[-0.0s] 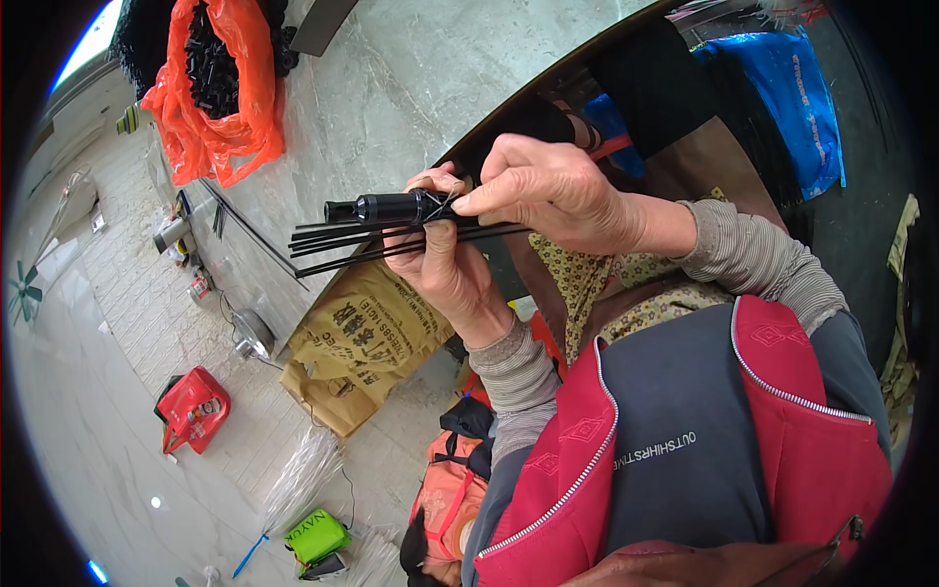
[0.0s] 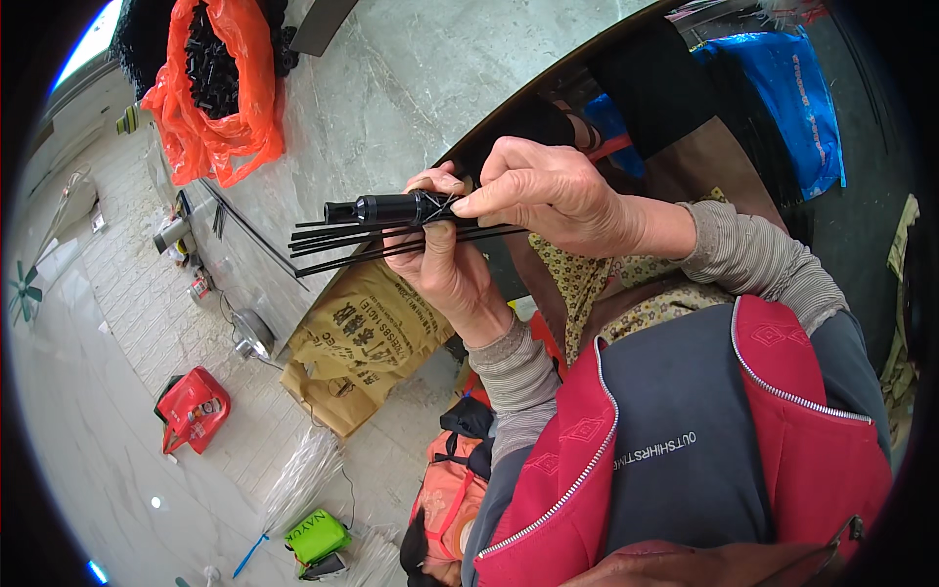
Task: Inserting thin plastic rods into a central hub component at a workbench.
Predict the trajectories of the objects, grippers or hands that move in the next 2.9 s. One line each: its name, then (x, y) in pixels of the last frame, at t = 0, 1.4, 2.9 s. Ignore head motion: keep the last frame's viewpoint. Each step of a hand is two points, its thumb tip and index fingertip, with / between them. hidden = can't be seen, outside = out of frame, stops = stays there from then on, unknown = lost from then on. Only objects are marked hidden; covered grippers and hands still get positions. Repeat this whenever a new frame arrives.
left hand: (447, 219)/(425, 184) (468, 209)/(439, 183) (472, 196)/(445, 172)
right hand: (487, 221)/(464, 207) (512, 203)/(516, 182) (517, 195)/(518, 191)

